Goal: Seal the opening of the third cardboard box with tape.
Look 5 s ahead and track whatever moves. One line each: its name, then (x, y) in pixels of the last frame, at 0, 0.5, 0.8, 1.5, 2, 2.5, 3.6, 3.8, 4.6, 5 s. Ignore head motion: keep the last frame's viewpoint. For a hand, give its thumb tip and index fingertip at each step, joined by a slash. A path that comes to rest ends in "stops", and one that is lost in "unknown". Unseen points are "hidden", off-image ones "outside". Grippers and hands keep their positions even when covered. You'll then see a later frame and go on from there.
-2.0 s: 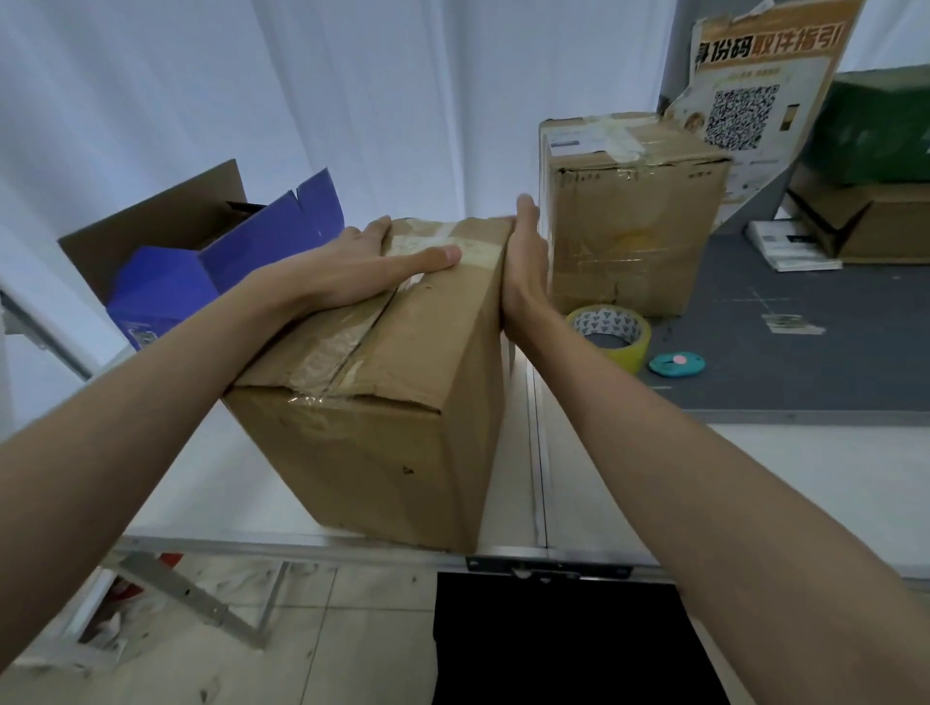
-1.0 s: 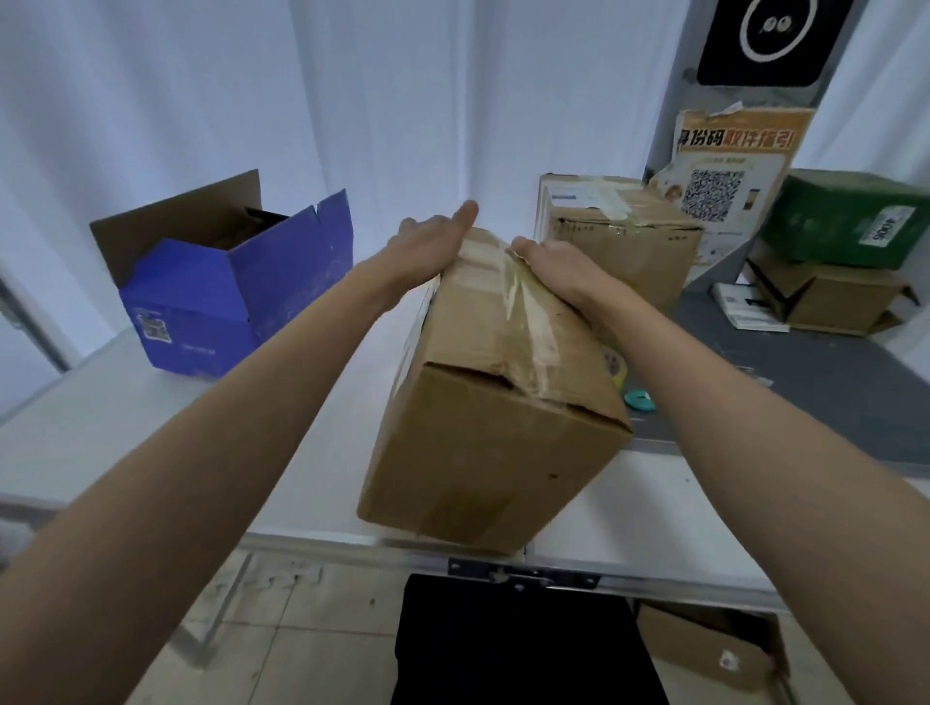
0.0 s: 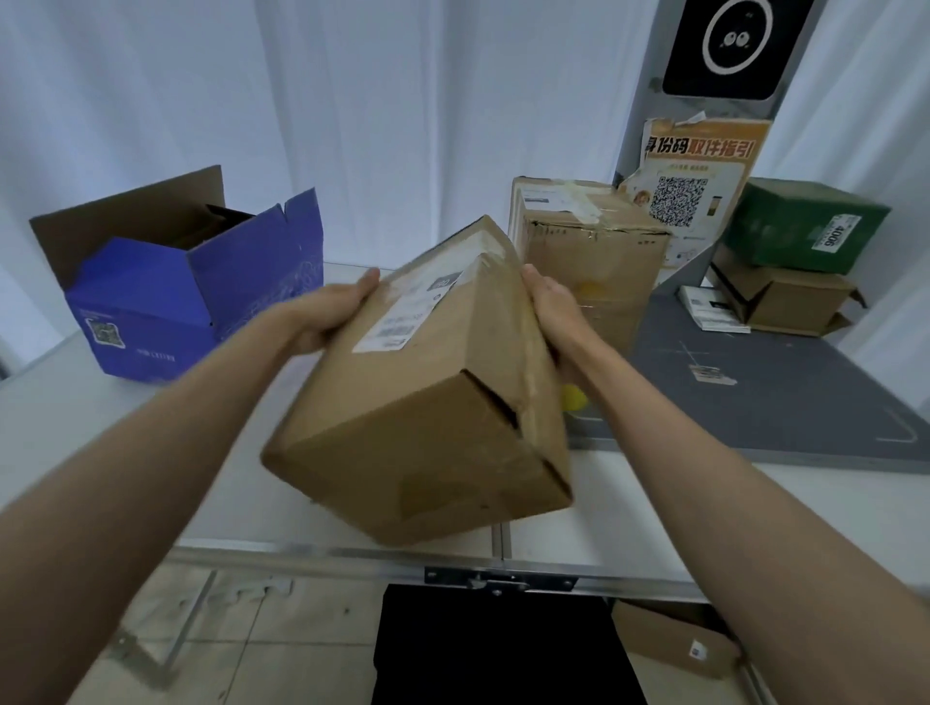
brown cardboard box with slanted shipping label: (433, 385) (375, 408) (380, 384) (468, 391) (471, 399) (419, 388) (435, 355) (444, 333) (444, 304) (442, 308)
left hand: (380, 270)/(386, 313) (346, 260)/(356, 306) (354, 193)/(373, 268) (444, 248)/(431, 257) (377, 247)/(419, 291) (365, 253)/(360, 304) (420, 325)/(434, 219) (456, 303)/(450, 186) (459, 333)/(424, 250) (431, 335)/(411, 260)
right hand: (526, 266)/(504, 298) (444, 281)/(447, 324) (476, 287)/(457, 317) (478, 249)/(470, 250) (492, 249)/(484, 249) (520, 302)/(509, 299) (479, 265)/(496, 253) (513, 264)/(501, 253) (508, 286)/(493, 309) (502, 248)/(483, 276)

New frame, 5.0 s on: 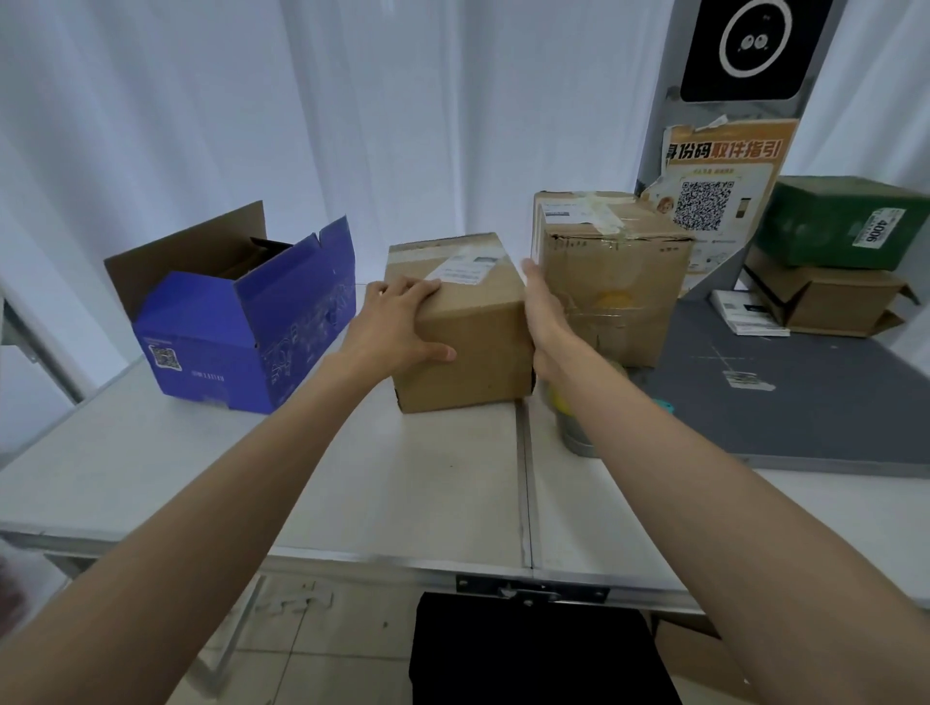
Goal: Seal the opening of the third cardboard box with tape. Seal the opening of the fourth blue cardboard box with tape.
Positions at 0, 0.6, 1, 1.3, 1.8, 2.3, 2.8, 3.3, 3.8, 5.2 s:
brown cardboard box with slanted shipping label: (459, 323) (471, 285) (460, 281) (475, 292) stops
blue cardboard box: (237, 313) (237, 313) (237, 313) (247, 314) (285, 383) (303, 392) (398, 395) (417, 394) (414, 397) (339, 468)
left hand: (457, 349)/(436, 278) (467, 320)/(462, 261) (421, 286)/(401, 224) (268, 287)/(262, 280) (352, 291)/(341, 326) (356, 308)/(381, 327) (376, 310)/(393, 308) (388, 349)/(384, 326) (382, 390)/(399, 372) (265, 325)/(279, 263)
right hand: (523, 262)/(506, 290) (495, 295)/(485, 272) (473, 321)/(491, 266) (443, 306)/(457, 284) (374, 282)/(369, 304) (377, 342)/(373, 341) (506, 292)/(469, 285) (509, 302)/(565, 258) (494, 340)/(530, 315) (412, 347)/(372, 338)

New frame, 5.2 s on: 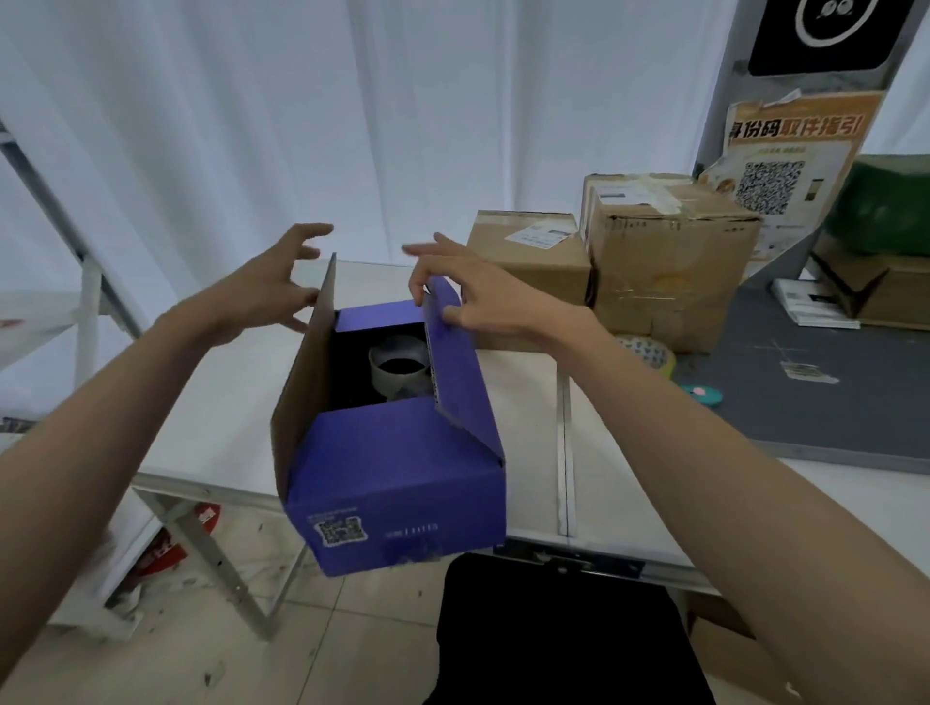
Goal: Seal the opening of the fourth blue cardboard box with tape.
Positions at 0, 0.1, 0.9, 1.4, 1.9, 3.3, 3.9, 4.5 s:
blue cardboard box: (389, 429) (348, 430) (450, 361) (476, 340) (471, 340) stops
yellow tape roll: (642, 362) (642, 362) (642, 362) (641, 372) (659, 323) (693, 310) (687, 370) (678, 362)
left hand: (327, 295)/(340, 239) (335, 261)/(324, 251) (469, 295)/(468, 269) (519, 330)/(519, 296) (554, 315)/(539, 270) (675, 227)/(678, 220) (674, 339)/(679, 287) (670, 357)/(675, 288)
right hand: (460, 319)/(423, 309) (452, 317)/(436, 302) (481, 309)/(479, 298) (649, 337)/(649, 345) (660, 347)/(658, 332) (663, 284)/(667, 319) (657, 334)/(681, 366) (695, 391)/(690, 382)

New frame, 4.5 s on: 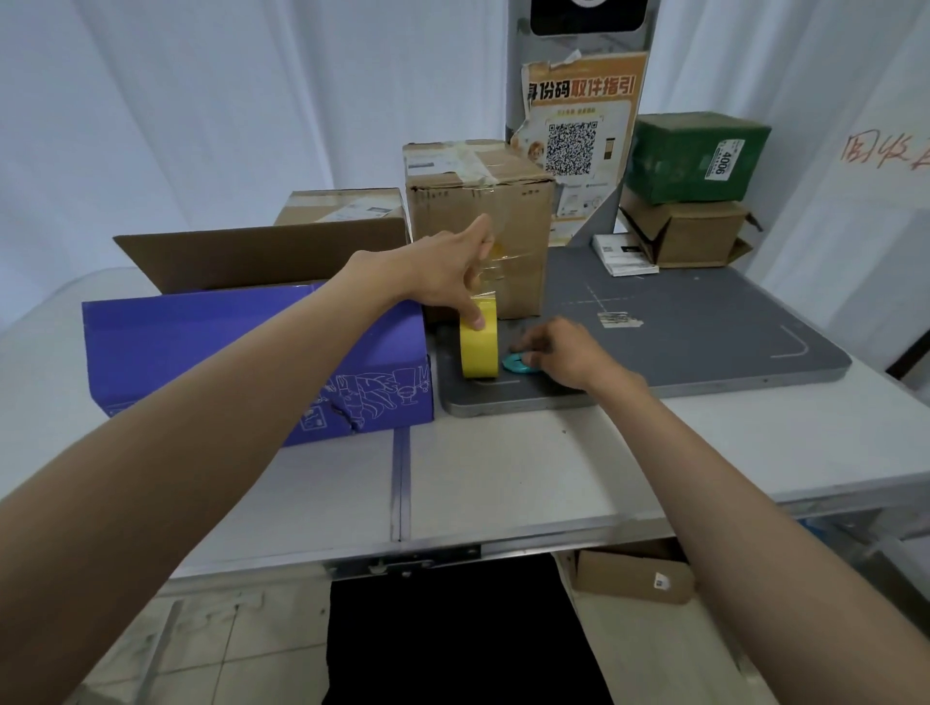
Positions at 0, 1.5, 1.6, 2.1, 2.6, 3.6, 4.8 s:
small teal cutter: (520, 363) (484, 287) (485, 287) (531, 288) (484, 287) hidden hidden
left hand: (485, 330)/(478, 259) (483, 322)/(478, 248) (484, 323)/(478, 249) (485, 324)/(477, 249) (483, 325)/(478, 249) (483, 271)/(472, 243) (469, 267)/(457, 220)
right hand: (524, 356)/(520, 348) (489, 301)/(479, 277) (493, 301)/(483, 279) (529, 297)/(528, 291) (487, 301)/(485, 276) (501, 294)/(501, 306) (485, 316)/(502, 307)

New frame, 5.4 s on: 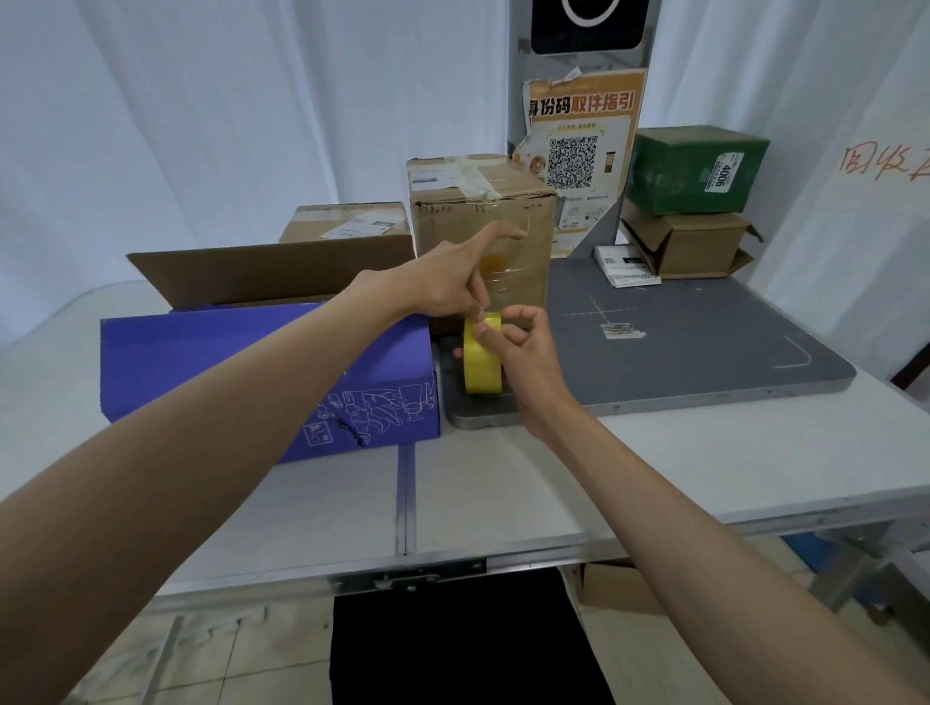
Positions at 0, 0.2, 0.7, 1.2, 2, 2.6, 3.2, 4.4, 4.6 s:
yellow tape roll: (482, 353) (483, 354) (480, 352) (498, 347) (486, 351) (481, 347) (463, 372) stops
strip of clear tape: hidden hidden hidden hidden hidden (487, 289) (471, 230) (326, 327) (325, 328)
left hand: (479, 318)/(523, 237) (473, 311)/(518, 236) (465, 301)/(510, 256) (478, 286)/(518, 224) (469, 318)/(491, 255) (495, 265)/(484, 230) (440, 203)/(426, 198) (319, 291)/(304, 291) (320, 298)/(302, 297)
right hand: (476, 325)/(501, 314) (475, 337)/(498, 313) (475, 354)/(508, 329) (494, 332)/(505, 329) (481, 345)/(495, 330) (477, 356)/(484, 331) (513, 248)/(493, 253) (347, 328)/(392, 328) (348, 326)/(390, 326)

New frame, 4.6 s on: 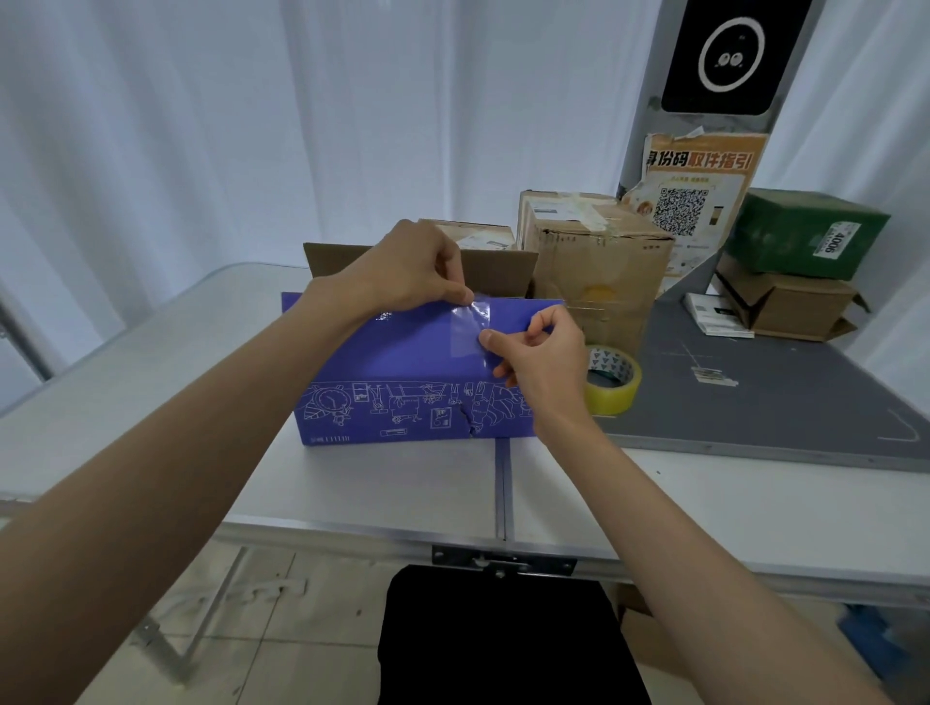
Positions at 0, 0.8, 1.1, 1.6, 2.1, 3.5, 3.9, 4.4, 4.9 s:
left hand: (469, 299)/(455, 296) (470, 302)/(458, 302) (470, 302)/(456, 302) (472, 312)/(458, 305) (468, 317)/(452, 302) (476, 353)/(475, 309) (484, 378)/(470, 323) (479, 317)/(474, 315) (473, 305)/(476, 302)
right hand: (488, 326)/(527, 332) (487, 330)/(528, 332) (485, 334)/(524, 327) (478, 301)/(482, 286) (478, 299)/(476, 306) (468, 355)/(479, 329) (464, 344)/(477, 323) (480, 300)/(469, 313) (482, 303)/(486, 302)

